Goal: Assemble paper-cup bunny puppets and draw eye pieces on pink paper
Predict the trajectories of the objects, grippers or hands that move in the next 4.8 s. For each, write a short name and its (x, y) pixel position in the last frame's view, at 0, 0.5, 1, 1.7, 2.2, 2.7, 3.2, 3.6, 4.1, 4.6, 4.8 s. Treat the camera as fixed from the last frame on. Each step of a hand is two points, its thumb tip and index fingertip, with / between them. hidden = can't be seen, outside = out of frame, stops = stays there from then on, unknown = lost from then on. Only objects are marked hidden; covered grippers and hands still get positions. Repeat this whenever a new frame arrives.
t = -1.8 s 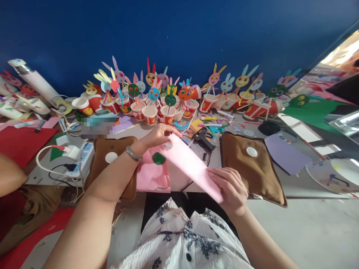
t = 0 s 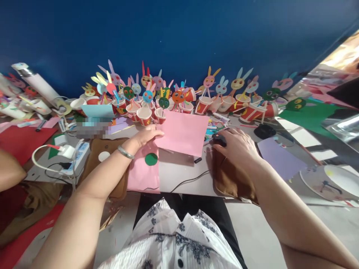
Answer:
pink paper sheet with scalloped edge: (183, 134) (183, 139) (180, 170) (185, 168) (184, 167) (184, 168) (184, 167) (189, 176) (187, 167) (187, 169) (179, 168)
small red bottle cap: hidden hidden hidden hidden hidden hidden (168, 126) (168, 156) (174, 146) (173, 155) (173, 153)
left hand: (165, 132)/(160, 132) (162, 152)/(155, 145) (142, 154)/(142, 151) (180, 194)/(176, 169) (183, 191)/(174, 173) (182, 190)/(172, 174) (182, 191)/(174, 175) (183, 196)/(176, 178) (179, 181)/(178, 168) (174, 179)/(178, 176) (179, 203)/(178, 198)
right hand: (214, 145)/(215, 134) (193, 134)/(190, 130) (184, 162)/(183, 156) (187, 158)/(186, 141) (186, 138)/(185, 138) (174, 128)/(177, 126) (167, 128)/(169, 126) (167, 157)/(168, 157) (174, 147)/(175, 148) (173, 156)/(172, 155) (173, 152)/(171, 153)

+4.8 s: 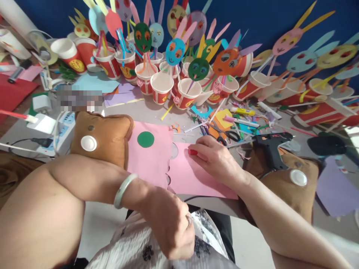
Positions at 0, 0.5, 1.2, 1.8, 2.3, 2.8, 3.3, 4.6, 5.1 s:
pink paper sheet with scalloped edge: (197, 176) (204, 173) (197, 188) (207, 194) (206, 195) (205, 197) (205, 200) stops
small red bottle cap: (192, 152) (209, 140) (195, 166) (200, 154) (196, 153) (183, 156) stops
left hand: (189, 220)/(187, 211) (185, 194)/(191, 185) (186, 207)/(187, 171) (180, 216)/(195, 181) (180, 205)/(196, 180) (176, 187)/(187, 173) (179, 188)/(188, 172) (173, 182)/(179, 172) (171, 182)/(177, 175)
right hand: (193, 152)/(188, 151) (208, 143)/(212, 137) (196, 168)/(195, 164) (200, 157)/(201, 153) (195, 149)/(199, 152) (186, 158)/(182, 156) (182, 156)/(179, 154) (188, 156)/(183, 150) (196, 157)/(192, 159)

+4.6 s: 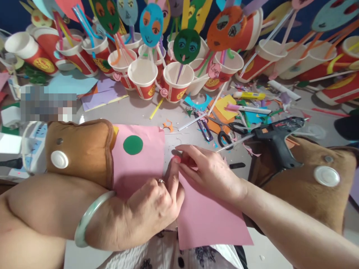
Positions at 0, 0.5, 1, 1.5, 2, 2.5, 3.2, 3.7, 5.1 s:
left hand: (167, 193)/(174, 179) (163, 194)/(172, 183) (169, 193)/(173, 182) (168, 190)/(171, 184) (169, 188)/(168, 183) (166, 192)/(172, 182) (169, 193)/(171, 188) (169, 191)/(174, 179) (164, 188)/(179, 176)
right hand: (182, 160)/(177, 153) (193, 160)/(189, 163) (186, 161)/(185, 162) (180, 160)/(177, 159) (179, 159)/(177, 158) (189, 162)/(188, 165) (195, 165)/(192, 170) (202, 179)/(185, 167) (193, 186)/(187, 182)

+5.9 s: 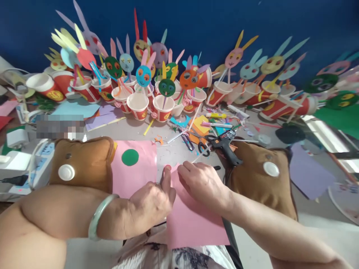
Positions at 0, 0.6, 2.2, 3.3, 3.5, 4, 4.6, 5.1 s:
pink paper sheet with scalloped edge: (194, 212) (194, 212) (194, 212) (195, 198) (195, 197) (192, 208) (192, 208) (193, 206)
white marker pen: (219, 125) hidden hidden (168, 147) (166, 148) (166, 151) (168, 147) (173, 146)
left hand: (163, 195)/(172, 184) (164, 193)/(161, 189) (160, 195)/(163, 189) (164, 196)/(169, 186) (166, 199)/(173, 181) stops
right hand: (184, 176)/(184, 177) (207, 124)/(213, 123) (204, 133)/(188, 123) (154, 155)/(160, 160) (153, 156)/(160, 162) (153, 158)/(159, 164) (155, 156)/(162, 162) (161, 155)/(165, 158)

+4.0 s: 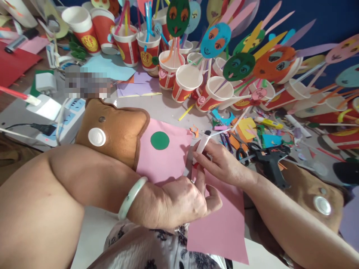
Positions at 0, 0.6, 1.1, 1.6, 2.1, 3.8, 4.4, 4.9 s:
pink paper sheet with scalloped edge: (220, 218) (220, 217) (221, 216) (220, 217) (226, 221) (241, 244) (243, 244) (249, 244)
white marker pen: (201, 146) (205, 142) (209, 143) (224, 149) (234, 164) (209, 205) (214, 210) (228, 211)
left hand: (195, 195)/(207, 183) (193, 194)/(205, 183) (189, 193)/(203, 184) (190, 192)/(204, 184) (190, 193)/(197, 185) (192, 175)/(209, 169) stops
right hand: (192, 151)/(194, 158) (193, 149)/(198, 158) (198, 149)/(200, 154) (205, 153)/(206, 161) (214, 163)/(214, 172) (205, 198)/(196, 187) (209, 201)/(199, 192) (216, 201)/(211, 191)

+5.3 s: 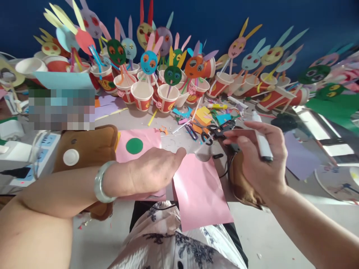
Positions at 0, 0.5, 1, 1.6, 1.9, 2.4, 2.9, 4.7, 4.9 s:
pink paper sheet with scalloped edge: (201, 191) (203, 195) (203, 195) (204, 205) stops
white marker pen: (261, 137) (296, 126) (260, 153) (221, 183) (281, 195) (266, 184) (247, 172) hidden hidden
black marker cap: (218, 156) (218, 156) (211, 164) (200, 175) (204, 161) (203, 158) (205, 166) hidden hidden
left hand: (166, 168)/(181, 157) (169, 171)/(181, 159) (170, 168)/(180, 161) (207, 183)/(193, 177) (203, 159)/(193, 166) (203, 155)/(193, 161) (211, 169)/(201, 169) (191, 157)/(194, 153) (185, 143)/(189, 135)
right hand: (237, 139)/(243, 126) (246, 134)/(326, 91) unknown

